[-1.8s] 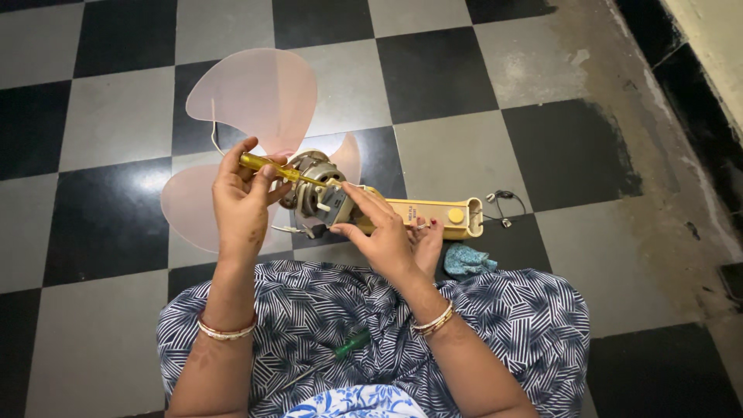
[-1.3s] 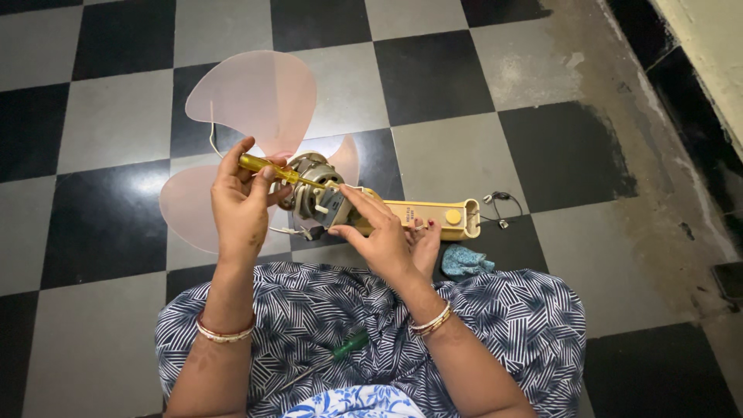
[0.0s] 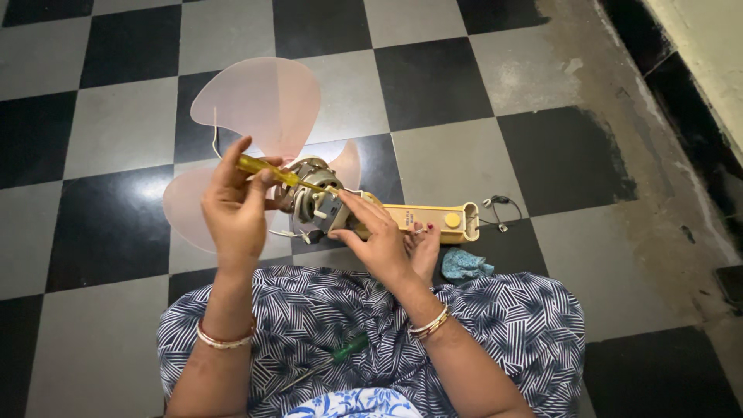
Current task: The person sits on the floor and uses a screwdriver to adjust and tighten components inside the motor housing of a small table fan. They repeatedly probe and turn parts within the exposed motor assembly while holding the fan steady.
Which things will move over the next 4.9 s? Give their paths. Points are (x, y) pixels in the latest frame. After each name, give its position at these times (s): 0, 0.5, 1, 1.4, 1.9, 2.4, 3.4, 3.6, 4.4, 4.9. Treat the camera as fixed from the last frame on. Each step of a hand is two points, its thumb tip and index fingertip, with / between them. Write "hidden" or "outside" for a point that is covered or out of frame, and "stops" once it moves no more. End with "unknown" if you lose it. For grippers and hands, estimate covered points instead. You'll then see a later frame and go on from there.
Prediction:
yellow-handled screwdriver: (282, 175) (284, 177) (287, 179) (292, 182) (287, 175) (294, 175) (291, 193) (305, 194) (305, 201) (310, 196)
table fan with pink blades: (312, 189) (313, 190) (314, 190) (314, 189) (314, 190) (315, 195) (318, 198) (321, 198) (324, 197) (329, 195)
left hand: (267, 171)/(249, 137) (268, 170)/(254, 142) (274, 176)/(258, 142) (282, 181)/(266, 148) (276, 168)/(264, 143) (293, 166)/(285, 160) (293, 202)/(291, 187) (298, 200)/(304, 186) (306, 212)/(296, 202) (309, 201)/(301, 182)
right hand: (333, 235)/(341, 192) (332, 235)/(340, 191) (332, 234)/(340, 191) (332, 235)/(342, 191) (331, 234)/(342, 189) (334, 238)/(341, 199) (335, 242)/(343, 199) (334, 244)/(342, 202) (333, 248)/(347, 202) (333, 250)/(341, 207)

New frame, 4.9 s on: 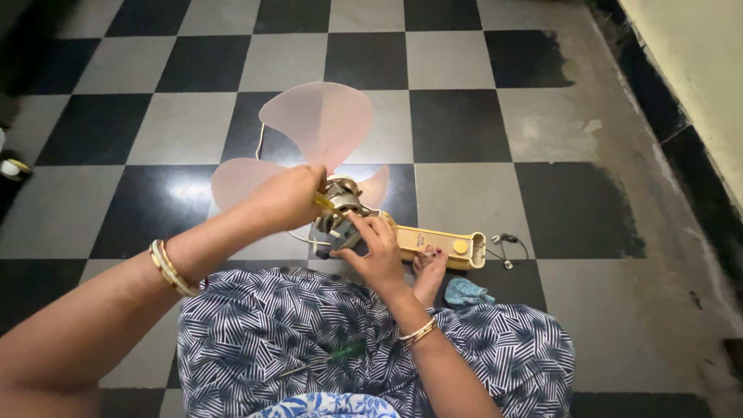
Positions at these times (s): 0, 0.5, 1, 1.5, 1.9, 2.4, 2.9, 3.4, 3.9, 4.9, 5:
yellow-handled screwdriver: (323, 201) (321, 210) (328, 206) (308, 203) (319, 207) (321, 203) (330, 204) (335, 206) (321, 206) (318, 210) (314, 210)
left hand: (322, 205)/(317, 187) (314, 209)/(308, 207) (317, 214)/(316, 199) (294, 203)/(306, 195) (302, 211)/(320, 198) (297, 202)/(322, 193) (310, 202)/(335, 201) (308, 210)/(327, 195) (319, 200)/(306, 200) (319, 194)/(307, 212) (321, 191)/(307, 213)
right hand: (336, 254)/(350, 215) (332, 254)/(368, 201) (340, 251)/(357, 215) (337, 253)/(358, 219) (338, 254)/(357, 220) (337, 254)/(355, 221) (335, 254)/(356, 220) (336, 255)/(361, 212) (337, 254)/(362, 213) (337, 247)/(360, 205) (343, 252)/(363, 206)

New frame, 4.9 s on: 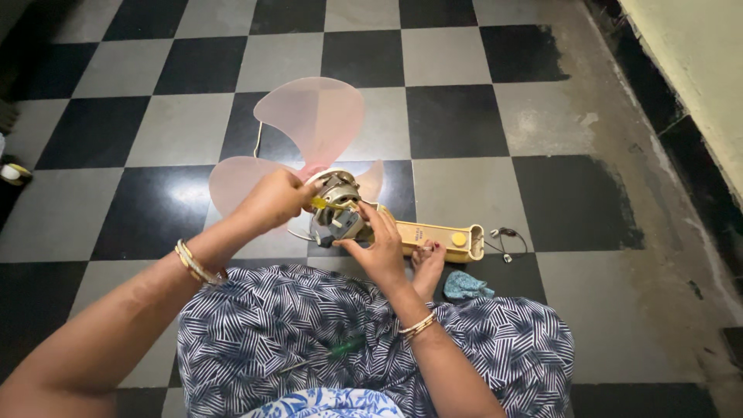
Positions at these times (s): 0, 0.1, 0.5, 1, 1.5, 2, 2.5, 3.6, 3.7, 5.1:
yellow-handled screwdriver: (317, 202) (313, 203) (321, 194) (316, 186) (325, 193) (328, 193) (323, 196) (320, 199) (317, 201) (330, 193)
left hand: (317, 186)/(306, 205) (319, 184)/(306, 206) (321, 198)/(308, 177) (319, 193)/(310, 182) (324, 169)/(310, 189) (322, 187)/(319, 175) (325, 173)/(313, 180) (319, 188)/(304, 186) (316, 181)/(292, 196) (339, 173)/(313, 158)
right hand: (335, 238)/(358, 196) (342, 243)/(361, 197) (448, 235)/(441, 230) (385, 273)/(382, 240) (341, 238)/(359, 198) (341, 235)/(355, 201) (343, 232)/(353, 201) (377, 210)/(373, 207) (369, 213)/(369, 207) (360, 218)/(358, 203)

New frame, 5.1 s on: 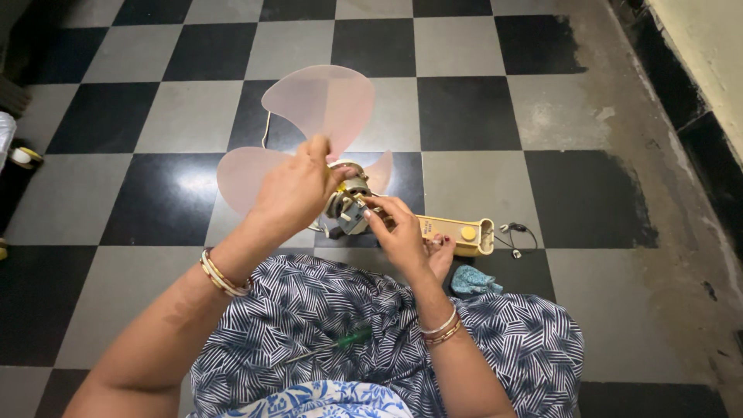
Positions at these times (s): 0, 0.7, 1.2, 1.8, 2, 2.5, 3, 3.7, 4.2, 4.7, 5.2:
yellow-handled screwdriver: (339, 188) (343, 188) (329, 187) (290, 215) (278, 224) (282, 219) (289, 222) (291, 224) (255, 209) (255, 205) (271, 207)
table fan with pink blades: (347, 189) (347, 190) (344, 190) (338, 188) (336, 188) (334, 185) (329, 185) (330, 188) (341, 190) stops
left hand: (349, 169)/(322, 152) (349, 181)/(357, 168) (330, 167)/(311, 169) (270, 205)/(270, 205) (263, 219)/(265, 218) (269, 214)/(270, 214) (275, 215)/(273, 215) (277, 219)/(278, 219) (239, 209)/(250, 204) (239, 208)/(250, 210) (255, 210)/(262, 212)
right hand: (368, 214)/(366, 199) (376, 217)/(368, 197) (378, 215)/(368, 197) (349, 204)/(358, 198) (351, 201)/(353, 177) (346, 200)/(351, 163) (354, 200)/(334, 177) (346, 202)/(350, 184) (390, 211)/(393, 207) (338, 231)/(339, 218) (338, 232)/(338, 224)

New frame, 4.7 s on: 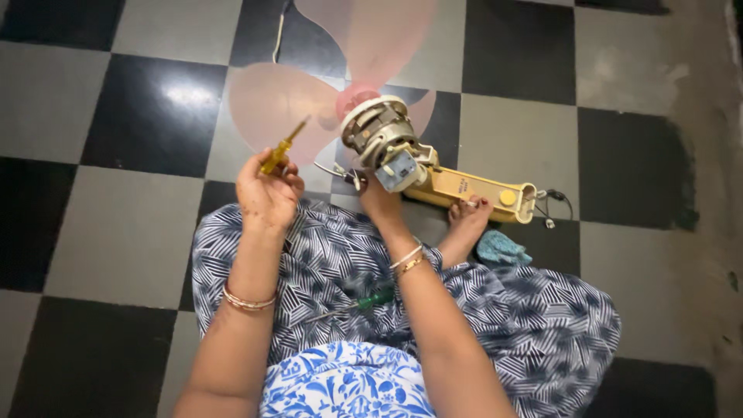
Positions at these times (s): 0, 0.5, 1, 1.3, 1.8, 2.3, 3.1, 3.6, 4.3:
yellow-handled screwdriver: (282, 149) (301, 153) (305, 158) (305, 160) (301, 163) (305, 168) (309, 168) (311, 171) (312, 173)
left hand: (265, 151)/(277, 154) (282, 154)/(290, 157) (286, 159)/(294, 162) (287, 160)/(295, 164) (285, 162)/(292, 166) (288, 167)/(295, 172) (293, 167)/(300, 171) (294, 171)/(302, 175) (296, 172)/(303, 175)
right hand: (363, 184)/(365, 169) (363, 184)/(362, 174) (350, 193)/(356, 185) (364, 197)/(363, 185) (433, 201)/(438, 193) (469, 188)/(476, 180) (467, 183)/(473, 177) (466, 184)/(470, 181) (464, 188)/(471, 182)

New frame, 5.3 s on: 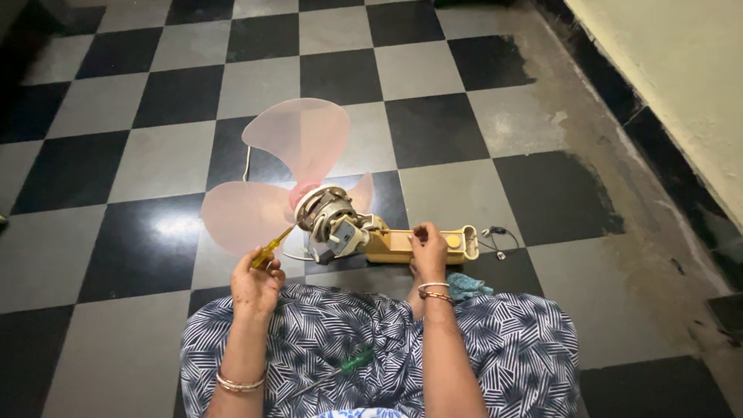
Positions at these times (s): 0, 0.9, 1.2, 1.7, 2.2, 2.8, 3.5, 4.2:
yellow-handled screwdriver: (272, 246) (274, 247) (269, 247) (339, 255) (384, 234) (364, 237) (376, 235) (378, 232)
small grey gearbox cover: (341, 238) (341, 238) (341, 238) (341, 237) (341, 236) (333, 229) (305, 240) (315, 245)
left hand: (256, 250)/(263, 252) (257, 250)/(264, 252) (250, 251)/(254, 250) (346, 278)/(317, 260) (335, 255)/(320, 244) (331, 251)/(316, 235) (303, 246)/(304, 230) (310, 258)/(314, 235)
right hand: (411, 236)/(416, 230) (403, 239)/(404, 237) (420, 223)/(421, 217) (342, 246)/(332, 227) (365, 219)/(370, 214) (345, 229)/(350, 224) (353, 231)/(358, 210) (365, 233)/(368, 219)

